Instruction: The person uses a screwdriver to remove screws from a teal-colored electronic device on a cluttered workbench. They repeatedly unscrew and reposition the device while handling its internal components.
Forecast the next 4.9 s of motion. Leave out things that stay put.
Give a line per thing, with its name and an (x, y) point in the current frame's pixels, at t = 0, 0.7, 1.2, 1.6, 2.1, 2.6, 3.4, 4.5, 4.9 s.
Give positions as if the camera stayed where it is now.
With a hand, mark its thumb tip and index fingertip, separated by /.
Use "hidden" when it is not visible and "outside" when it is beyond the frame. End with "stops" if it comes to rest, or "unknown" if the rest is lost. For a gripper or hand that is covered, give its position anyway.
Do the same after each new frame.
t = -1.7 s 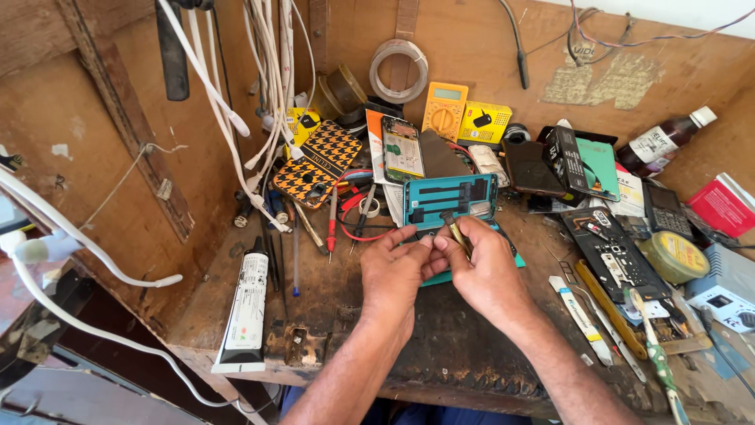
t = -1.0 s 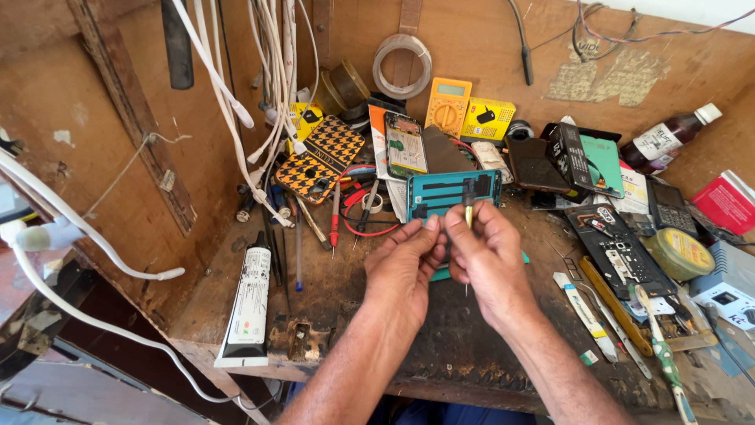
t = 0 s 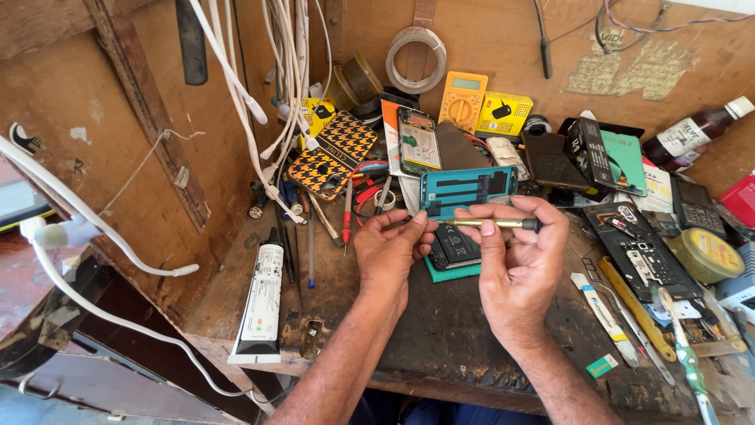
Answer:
brass precision screwdriver with black cap: (492, 222) (485, 222) (481, 210) (487, 203) (494, 205) (481, 213) (475, 217) (528, 206) (509, 209)
opened smartphone with exposed black battery: (458, 246) (458, 246) (458, 246) (458, 246) (469, 249) (463, 247) (457, 249) (488, 230) (485, 231)
left hand: (421, 214)/(407, 212) (423, 215)/(408, 214) (422, 212)/(406, 212) (421, 211)/(416, 212) (435, 250)/(417, 221) (444, 263)/(417, 225) (444, 263)/(416, 224) (465, 264)/(431, 208) (438, 212)/(441, 212)
right hand: (486, 220)/(512, 197) (481, 219)/(504, 199) (468, 205)/(493, 194) (476, 196)/(496, 174) (486, 201)/(505, 170) (475, 208)/(487, 178) (470, 211)/(482, 183) (535, 194)/(553, 178) (521, 195)/(534, 185)

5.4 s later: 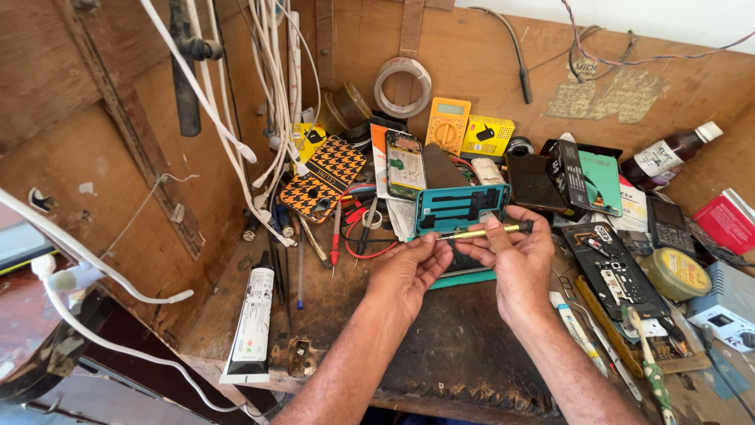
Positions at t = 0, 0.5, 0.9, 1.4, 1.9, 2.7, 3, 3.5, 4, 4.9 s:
brass precision screwdriver with black cap: (486, 231) (488, 228) (476, 229) (474, 232) (474, 230) (470, 231) (473, 224) (479, 221) (471, 224) (465, 229)
opened smartphone with exposed black battery: (467, 260) (467, 260) (467, 260) (467, 260) (467, 260) (467, 260) (467, 260) (467, 260) (448, 251) (444, 251)
left hand: (431, 235)/(434, 235) (427, 234)/(425, 229) (423, 235)/(418, 232) (424, 236)/(415, 235) (424, 236)/(415, 235) (425, 235)/(416, 235) (425, 236)/(417, 236) (414, 233)/(416, 236) (419, 294)/(434, 259) (420, 300)/(430, 264)
right hand: (493, 216)/(506, 210) (492, 218)/(512, 201) (476, 222)/(498, 200) (471, 224)/(493, 203) (471, 225)/(494, 203) (462, 225)/(483, 207) (462, 225)/(480, 198) (476, 212)/(495, 194) (467, 219)/(481, 193) (459, 226)/(472, 200)

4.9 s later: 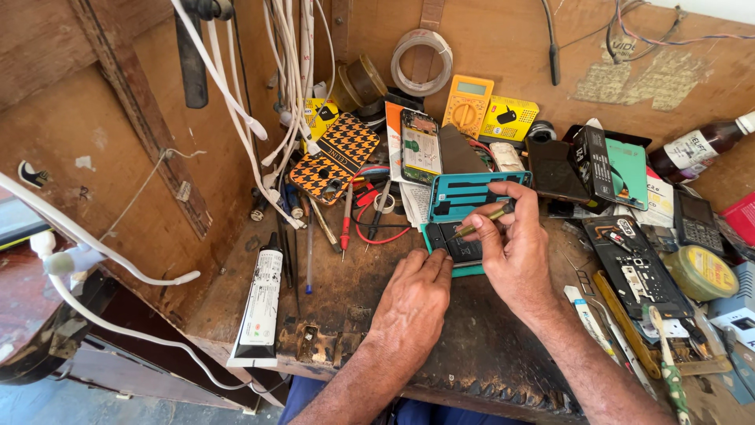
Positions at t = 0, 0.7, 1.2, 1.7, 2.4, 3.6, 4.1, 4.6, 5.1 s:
brass precision screwdriver with black cap: (483, 221) (464, 208) (468, 209) (468, 208) (467, 206) (467, 207) (595, 187) (581, 241) (575, 246)
opened smartphone with exposed black battery: (464, 244) (453, 246) (455, 248) (458, 248) (452, 247) (453, 245) (489, 244) stops
left hand: (431, 293)/(443, 255) (432, 295)/(443, 260) (431, 294)/(442, 260) (435, 293)/(446, 259) (431, 292)/(442, 258) (430, 295)/(443, 261) (428, 294)/(438, 231) (419, 295)/(436, 236) (413, 291)/(425, 230)
right hand: (477, 217)/(492, 190) (453, 219)/(463, 195) (448, 216)/(463, 188) (452, 217)/(467, 188) (447, 217)/(465, 188) (444, 220)/(463, 192) (575, 182)/(587, 171) (569, 251)/(570, 242) (573, 258)/(564, 250)

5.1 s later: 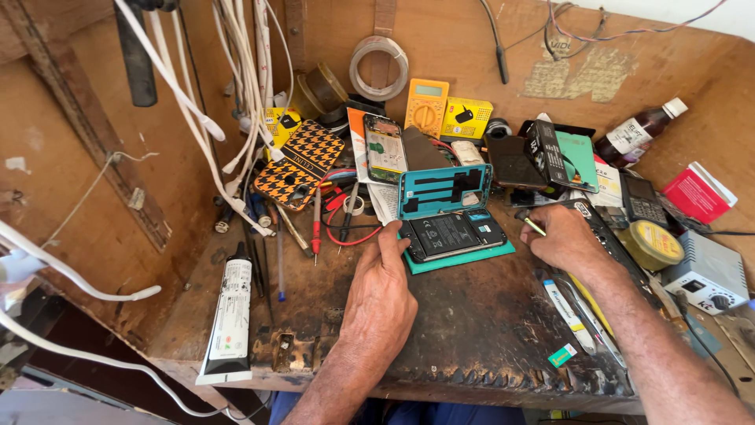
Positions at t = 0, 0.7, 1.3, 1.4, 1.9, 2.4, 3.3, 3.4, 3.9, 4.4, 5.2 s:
brass precision screwdriver with black cap: (537, 229) (443, 240) (431, 246) (431, 247) (434, 247) (455, 203) (445, 227) (445, 227) (443, 227) (444, 227) (436, 215)
opened smartphone with exposed black battery: (453, 234) (428, 240) (441, 236) (441, 237) (441, 239) (439, 237) (433, 240) (432, 240) (432, 239) (431, 240) (425, 244)
right hand: (536, 241)/(527, 235) (426, 245)/(432, 242) (418, 256)/(422, 247) (419, 256)/(423, 248) (418, 254)/(425, 247) (447, 207)/(447, 201) (446, 224)/(451, 194) (445, 224)/(451, 194) (442, 225)/(450, 195) (442, 226)/(451, 196) (419, 230)/(428, 213)

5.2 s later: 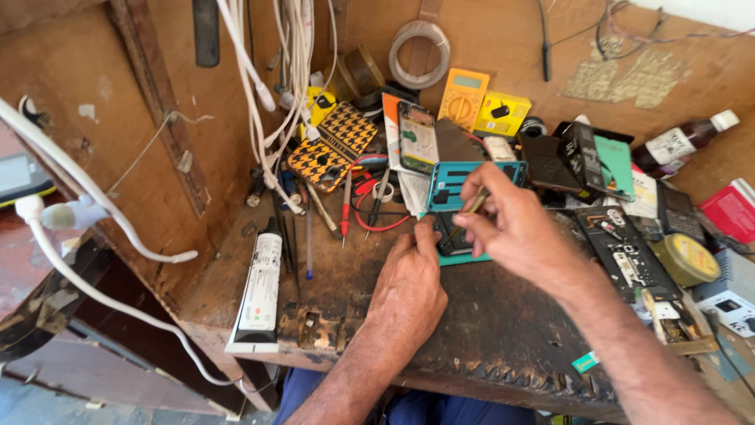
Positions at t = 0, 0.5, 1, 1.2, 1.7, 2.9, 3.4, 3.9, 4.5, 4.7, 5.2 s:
brass precision screwdriver with black cap: (475, 207) (471, 209) (470, 208) (474, 206) (473, 207) (472, 203) (471, 205) (469, 208) (578, 208) (578, 224) (559, 239)
opened smartphone with exposed black battery: (460, 235) (456, 235) (453, 236) (455, 232) (453, 233) (452, 230) (451, 230) (448, 230) (483, 225) stops
left hand: (421, 276)/(427, 220) (423, 273)/(425, 221) (444, 266)/(425, 202) (444, 265)/(424, 203) (442, 258)/(423, 200) (439, 258)/(420, 202) (439, 258)/(420, 202) (437, 257)/(418, 203) (442, 254)/(424, 200) (458, 258)/(427, 198) (453, 258)/(425, 197)
right hand: (456, 221)/(467, 204) (448, 223)/(463, 200) (453, 224)/(463, 200) (450, 224)/(461, 200) (447, 218)/(467, 196) (449, 221)/(465, 199) (452, 220)/(464, 202) (442, 221)/(463, 204) (560, 208)/(567, 210) (561, 227)/(567, 226) (540, 245)/(546, 251)

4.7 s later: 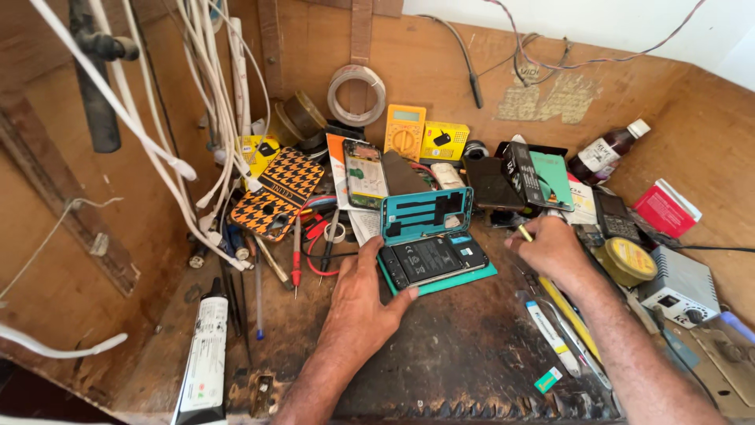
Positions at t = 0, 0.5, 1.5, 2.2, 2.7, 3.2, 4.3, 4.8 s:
brass precision screwdriver with black cap: (527, 235) (511, 253) (503, 238) (404, 228) (388, 234) (392, 233) (401, 215) (395, 223)
opened smartphone with exposed black battery: (433, 259) (432, 257) (410, 264) (410, 264) (410, 264) (410, 264) (407, 263) (402, 266)
left hand: (412, 292)/(375, 235) (408, 292)/(373, 234) (369, 248)/(350, 236) (347, 264)/(344, 245) (348, 267)/(344, 247) (348, 266)/(345, 247) (384, 307)/(385, 271) (380, 300)/(385, 272)
right hand: (512, 240)/(518, 238) (494, 262)/(502, 266) (484, 247)/(501, 242) (388, 237)/(392, 243) (375, 245)/(379, 246) (376, 244)/(377, 244) (396, 217)/(406, 179) (392, 227)/(398, 186)

